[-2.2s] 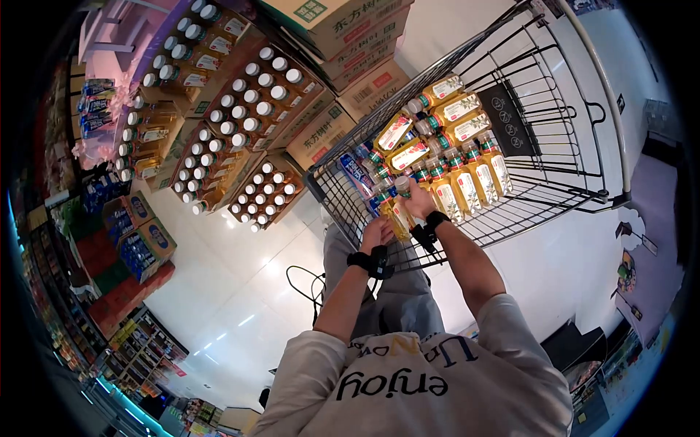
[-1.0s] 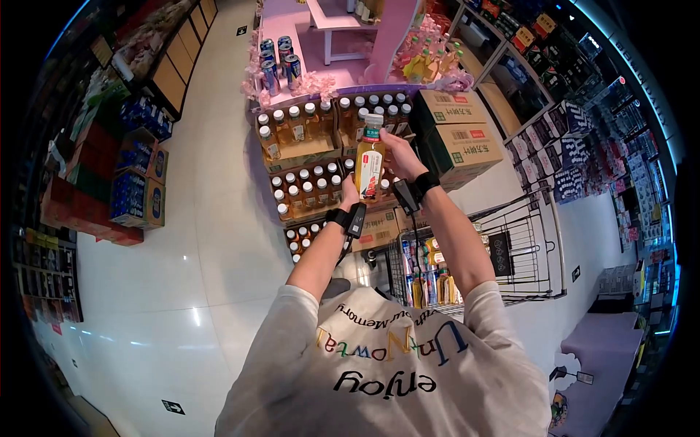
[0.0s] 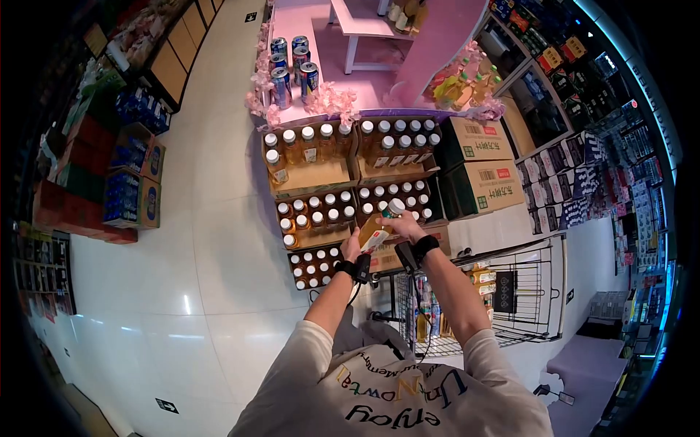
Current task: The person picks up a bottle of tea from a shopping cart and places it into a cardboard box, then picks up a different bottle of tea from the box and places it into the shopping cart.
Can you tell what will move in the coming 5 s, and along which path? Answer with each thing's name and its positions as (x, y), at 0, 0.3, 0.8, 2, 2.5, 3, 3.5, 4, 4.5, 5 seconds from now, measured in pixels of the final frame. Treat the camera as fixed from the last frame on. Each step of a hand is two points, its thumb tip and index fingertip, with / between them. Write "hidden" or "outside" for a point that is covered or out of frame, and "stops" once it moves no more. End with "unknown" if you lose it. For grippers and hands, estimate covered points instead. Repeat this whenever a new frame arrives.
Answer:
red-label tea bottle: (376, 228) (381, 168) (374, 151) (368, 155) stops
red-label tea bottle: hidden hidden hidden (434, 325) (427, 318) (431, 321) (451, 300) (490, 279) (472, 268) (429, 242)
left hand: (354, 220)/(362, 228) (364, 173)/(364, 170) (361, 151)/(359, 150) (425, 320)/(424, 319) (423, 318)/(420, 315) (421, 321)/(416, 316) (433, 297)/(442, 297) (476, 278)/(484, 281) (448, 265)/(453, 268) (405, 235)/(401, 245)
right hand: (381, 216)/(385, 211) (377, 162)/(384, 156) (368, 148)/(374, 138) (446, 325)/(446, 321) (427, 321)/(435, 313) (433, 316)/(435, 309) (480, 284)/(469, 285) (527, 270)/(511, 268) (512, 263)/(497, 261) (451, 233)/(446, 229)

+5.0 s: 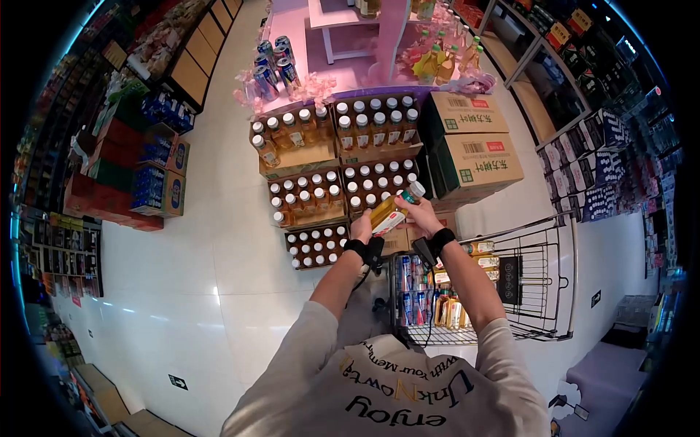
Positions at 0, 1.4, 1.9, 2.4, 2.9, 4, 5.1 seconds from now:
red-label tea bottle: (390, 212) (348, 147) stops
jasmine tea bottle: (457, 305) (457, 305) (457, 305) (463, 299) (456, 297) (372, 253) (322, 237)
left hand: (368, 205)/(369, 218) (380, 214)/(385, 213) (419, 282)/(420, 284) (411, 308)/(412, 308) (405, 305)/(407, 305) (362, 255)/(379, 258) (305, 236)/(323, 242)
right hand: (398, 197)/(400, 195) (395, 193)/(392, 190) (454, 310)/(454, 306) (457, 293)/(466, 285) (450, 294)/(458, 289) (383, 228)/(377, 225) (306, 218)/(314, 211)

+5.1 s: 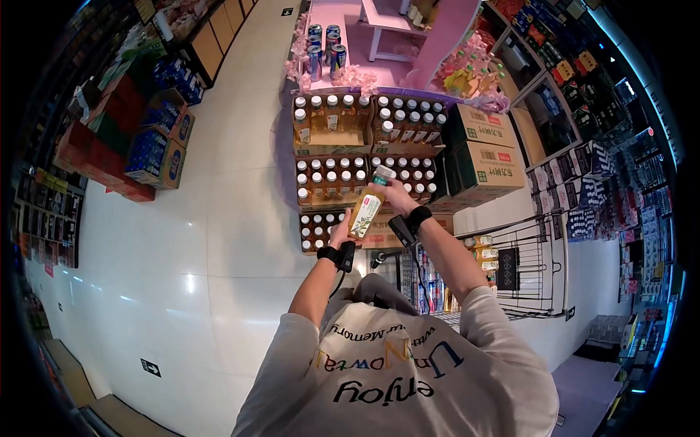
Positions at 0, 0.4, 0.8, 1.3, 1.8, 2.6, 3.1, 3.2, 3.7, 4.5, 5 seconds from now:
jasmine tea bottle: (367, 209) (350, 199) (335, 130) (319, 125) stops
left hand: (346, 208)/(360, 216) (333, 192)/(340, 203) (323, 137)/(321, 138) (313, 140)/(310, 137) (317, 181)/(318, 181) (347, 282)/(350, 278) (391, 294)/(393, 290) (402, 294)/(405, 290) (428, 281)/(425, 278) (418, 277)/(411, 277) (426, 266)/(427, 268)
right hand: (372, 183)/(374, 180) (357, 176)/(359, 174) (335, 117)/(340, 113) (314, 119)/(317, 110) (331, 148)/(332, 143) (407, 277)/(407, 275) (433, 299)/(432, 297) (439, 299)/(438, 297) (456, 271)/(458, 262) (443, 266)/(443, 255) (448, 253)/(447, 247)

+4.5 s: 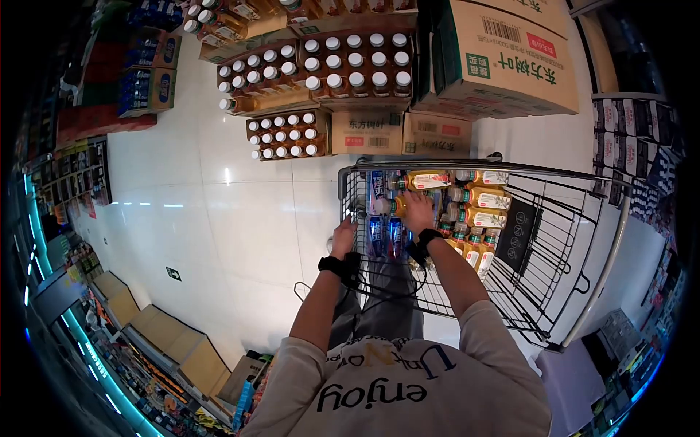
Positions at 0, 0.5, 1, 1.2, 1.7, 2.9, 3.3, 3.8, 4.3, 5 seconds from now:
red-label tea bottle: (400, 206) (366, 211) (246, 244) (218, 246) (222, 258) (299, 53) outside (324, 2) stops
left hand: (354, 221)/(351, 216) (334, 221)/(347, 219) (226, 238)/(261, 242) (206, 239)/(233, 237) (211, 255)/(235, 258) (279, 72)/(293, 69) (304, 15)/(315, 12) (298, 38)/(308, 34) (337, 106)/(347, 106) (390, 187)/(393, 185)
right hand: (404, 211)/(407, 193) (356, 216)/(369, 198) (216, 248)/(218, 230) (170, 258)/(182, 238) (175, 278)/(188, 255) (259, 37)/(273, 29) outside (299, 0)/outside (370, 111)/(373, 104) (425, 190)/(431, 171)

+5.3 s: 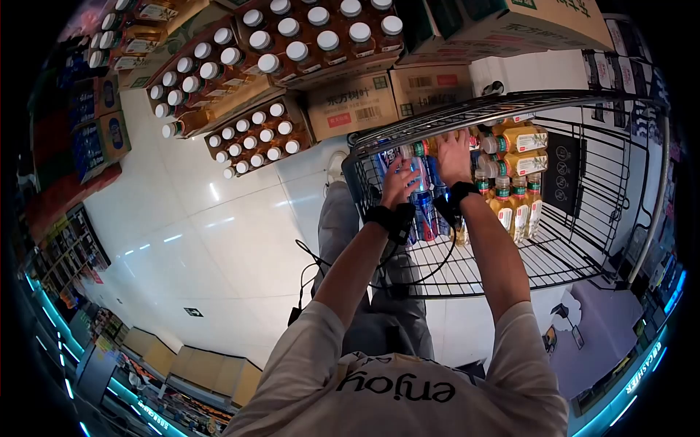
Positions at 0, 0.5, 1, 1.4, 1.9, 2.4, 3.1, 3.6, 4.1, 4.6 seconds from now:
red-label tea bottle: (440, 144) (429, 197) (419, 252) (383, 358) (351, 350) (311, 119) outside outside stops
jasmine tea bottle: hidden (497, 242) hidden hidden hidden hidden hidden hidden hidden (479, 219)
left hand: (403, 164)/(402, 155) (398, 191)/(408, 185) (364, 264)/(408, 247) (327, 364)/(398, 333) (301, 349)/(366, 335) (291, 138)/(330, 129) outside outside (317, 77)/(341, 75) (406, 205)/(412, 196)
right hand: (445, 150)/(438, 128) (428, 221)/(446, 187) (493, 339)/(460, 272) unknown

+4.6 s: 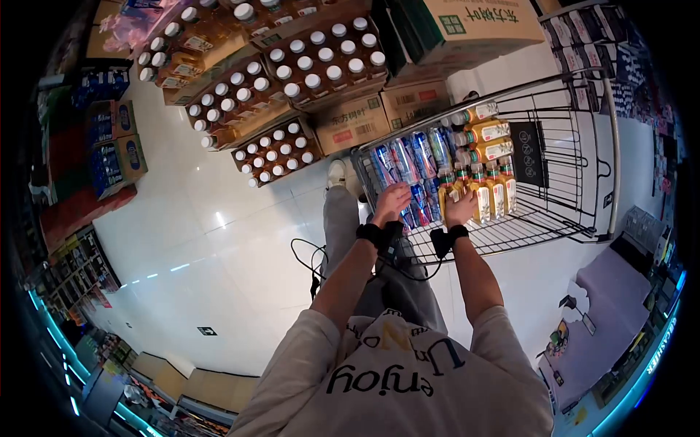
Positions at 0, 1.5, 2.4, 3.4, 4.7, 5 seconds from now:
jasmine tea bottle: (459, 197) (411, 215) (335, 205) (217, 132) (238, 129) (238, 129)
left hand: (399, 184)/(403, 179) (384, 201)/(410, 201) (304, 188)/(341, 181) (227, 141)/(231, 136) (399, 200)/(402, 198) (402, 204)/(404, 202)
right hand: (453, 193)/(468, 184) (450, 189)/(426, 182) (315, 190)/(318, 173) (215, 135)/(212, 124) (444, 195)/(450, 189) (442, 192)/(454, 178)

